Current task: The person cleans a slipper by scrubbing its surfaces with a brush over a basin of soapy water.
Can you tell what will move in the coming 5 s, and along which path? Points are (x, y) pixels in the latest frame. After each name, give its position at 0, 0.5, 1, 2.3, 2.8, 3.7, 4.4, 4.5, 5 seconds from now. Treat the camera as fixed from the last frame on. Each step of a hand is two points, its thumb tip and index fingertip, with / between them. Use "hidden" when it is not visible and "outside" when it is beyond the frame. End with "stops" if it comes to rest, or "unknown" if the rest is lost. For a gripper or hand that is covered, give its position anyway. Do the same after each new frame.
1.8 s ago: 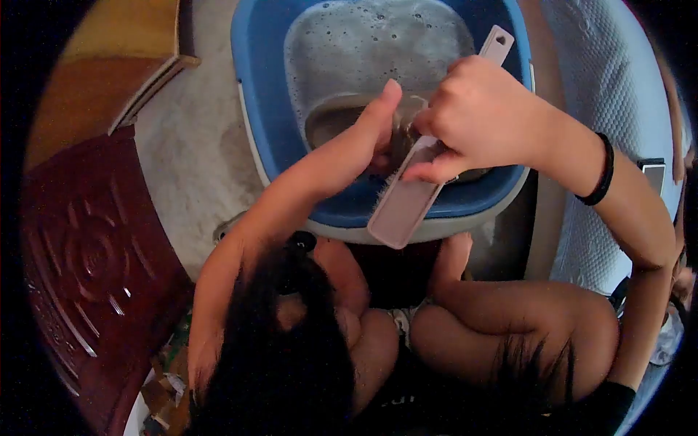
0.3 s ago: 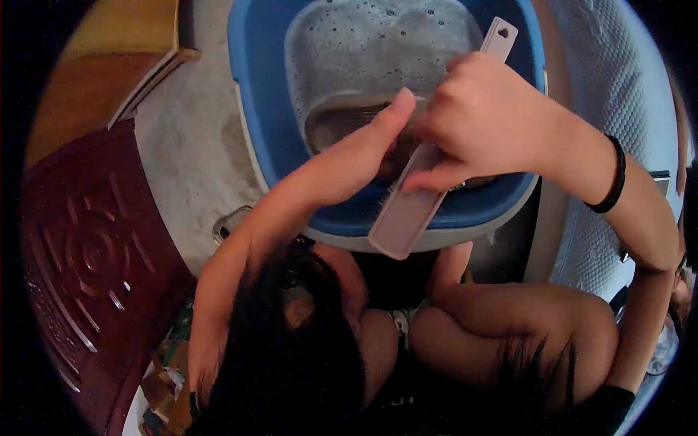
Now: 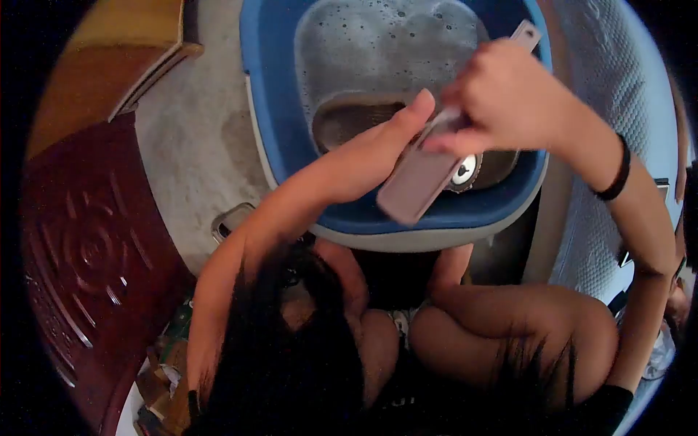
pale pink scrub brush: (456, 125) (475, 124) (460, 161) (485, 122) (464, 134) (462, 144) (471, 120) (466, 156) (474, 125)
left hand: (421, 92)/(450, 136) (430, 105)/(455, 147) (422, 98)/(449, 141) (428, 78)/(461, 131) (403, 79)/(445, 132) (404, 83)/(450, 141) (409, 79)/(450, 134) (410, 84)/(448, 139) (419, 89)/(451, 137)
right hand: (441, 141)/(479, 106) (453, 133)/(493, 106) (442, 202)/(473, 154) (481, 132)/(511, 101) (451, 150)/(490, 110) (442, 176)/(483, 123) (453, 158)/(491, 112) (453, 182)/(483, 135) (459, 151)/(500, 115)

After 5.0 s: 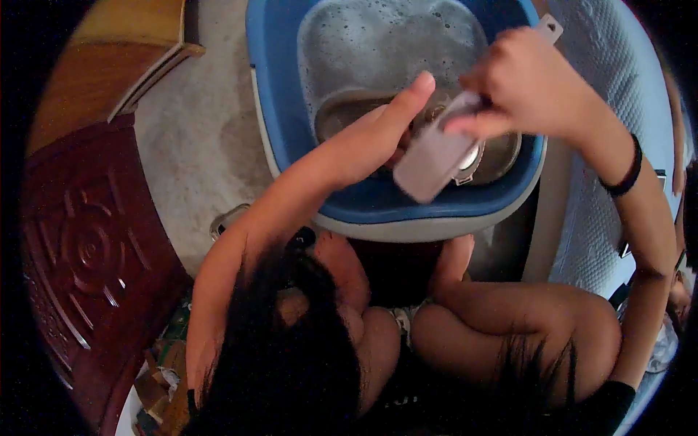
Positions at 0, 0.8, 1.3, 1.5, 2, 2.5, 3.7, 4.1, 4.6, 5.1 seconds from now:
pale pink scrub brush: (473, 111) (479, 124) (475, 87) (470, 134) (459, 143) (465, 114) (463, 149) (462, 127) (465, 134) (480, 115)
left hand: (421, 74)/(452, 125) (421, 75)/(450, 130) (425, 75)/(445, 115) (428, 77)/(453, 122) (413, 82)/(440, 132) (421, 75)/(448, 123) (425, 86)/(445, 133) (427, 79)/(453, 126) (425, 83)/(451, 132) (432, 82)/(460, 124)
right hand: (460, 135)/(498, 102) (466, 147)/(502, 108) (459, 104)/(496, 72) (459, 162)/(492, 119) (447, 181)/(479, 129) (454, 129)/(493, 93) (451, 180)/(483, 132) (452, 147)/(487, 107) (449, 160)/(482, 118) (465, 127)/(504, 101)

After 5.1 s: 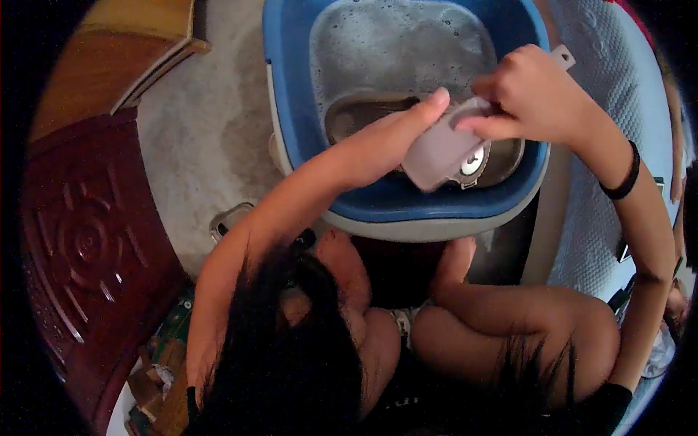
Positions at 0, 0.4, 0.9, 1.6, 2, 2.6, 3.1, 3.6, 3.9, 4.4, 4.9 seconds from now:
pale pink scrub brush: (483, 116) (478, 116) (478, 147) (475, 97) (479, 106) (472, 142) (466, 149) (476, 112) (471, 155) (478, 133) (476, 134)
left hand: (438, 82)/(463, 124) (423, 82)/(451, 132) (429, 85)/(448, 136) (422, 72)/(450, 123) (427, 82)/(449, 123) (418, 85)/(435, 138) (421, 86)/(434, 138) (424, 79)/(450, 119) (432, 86)/(444, 136) (425, 84)/(439, 122) (431, 76)/(450, 127)
right hand: (468, 127)/(507, 103) (472, 130)/(507, 99) (464, 167)/(498, 129) (457, 115)/(500, 88) (459, 114)/(497, 93) (457, 169)/(491, 128) (451, 183)/(486, 138) (457, 129)/(495, 94) (454, 183)/(489, 143) (464, 152)/(500, 119) (460, 151)/(498, 116)

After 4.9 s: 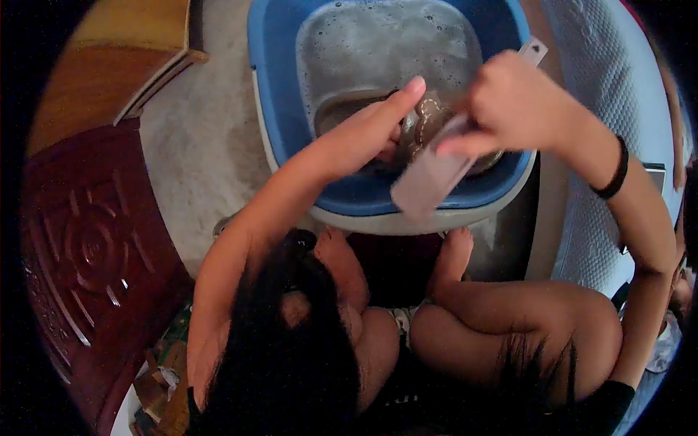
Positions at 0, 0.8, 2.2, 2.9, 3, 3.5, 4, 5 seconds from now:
brown bear slipper: (412, 129) (417, 130) (414, 131) (416, 130) (416, 134) (420, 129) (429, 126) (401, 69)
pale pink scrub brush: (465, 131) (479, 121) (468, 115) (475, 120) (473, 136) (503, 144) (499, 74) (451, 85)
left hand: (417, 77)/(441, 125) (424, 83)/(447, 130) (419, 85)/(439, 129) (421, 84)/(441, 128) (419, 84)/(441, 131) (429, 88)/(444, 127) (447, 104)/(428, 117) (433, 71)/(425, 73)
right hand: (450, 147)/(486, 112) (468, 131)/(501, 102) (455, 141)/(485, 102) (464, 137)/(498, 103) (458, 158)/(494, 118) (490, 162)/(521, 129) (512, 102)/(515, 68) (451, 100)/(468, 52)

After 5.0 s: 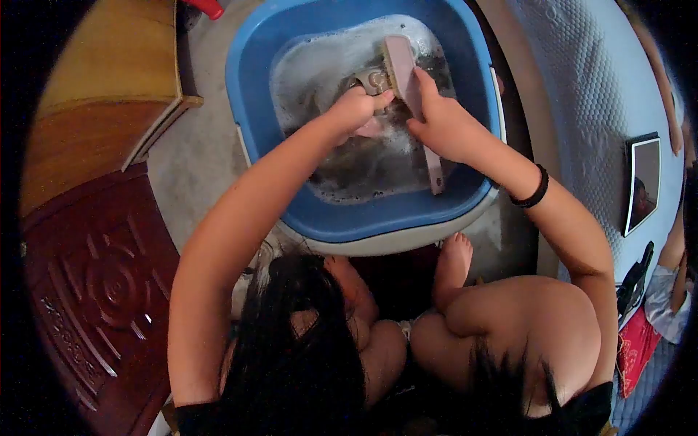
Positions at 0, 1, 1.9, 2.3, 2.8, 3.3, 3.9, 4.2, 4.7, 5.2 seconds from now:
brown bear slipper: (365, 98) (372, 124) (381, 115) (383, 116) (379, 114) (370, 119) (371, 109) (357, 79) (333, 75) (348, 81)
pale pink scrub brush: (414, 104) (434, 93) (434, 93) (434, 93) (434, 93) (427, 83) (422, 87) (417, 68) (415, 70) (428, 75)
left hand: (393, 95)/(390, 96) (394, 82)/(389, 92) (392, 84)/(388, 101) (395, 84)/(390, 98) (391, 88)/(394, 88) (393, 97)/(392, 105) (392, 77)/(389, 84) (398, 89)/(389, 89) (387, 85)/(387, 81) (321, 54)/(351, 49)
right hand: (411, 121)/(421, 69) (601, 181)/(579, 183) (631, 190)/(615, 168) (609, 181)/(585, 163) (586, 147)/(568, 137) (410, 116)/(421, 67) (403, 115)/(420, 54) (397, 90)/(424, 50) (414, 89)/(433, 41) (411, 81)/(429, 53)

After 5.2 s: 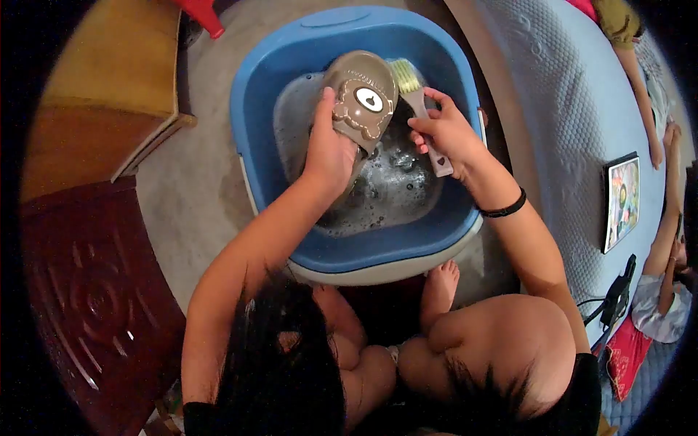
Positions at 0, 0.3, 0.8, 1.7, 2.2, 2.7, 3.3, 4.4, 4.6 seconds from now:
brown bear slipper: (351, 118) (352, 101) (365, 107) (372, 142) (361, 134) (352, 136) (353, 124) (360, 145) (368, 134)
pale pink scrub brush: (421, 113) (423, 110) (434, 146) (410, 96) (462, 115) (401, 161) (416, 126) (412, 168) (426, 140)
left hand: (329, 91)/(355, 87) (347, 97)/(365, 78) (383, 163)/(396, 121) (340, 145)/(378, 123) (327, 129)/(367, 111) (303, 112)/(361, 94) (301, 104)/(360, 86) (322, 114)/(381, 104) (323, 111)/(386, 101)
right hand: (407, 120)/(424, 93) (414, 106)/(423, 88) (418, 106)/(403, 108) (419, 96)/(403, 92) (454, 148)/(466, 109) (425, 207)/(398, 165) (432, 171)/(415, 122) (441, 204)/(415, 169) (446, 186)/(429, 142)

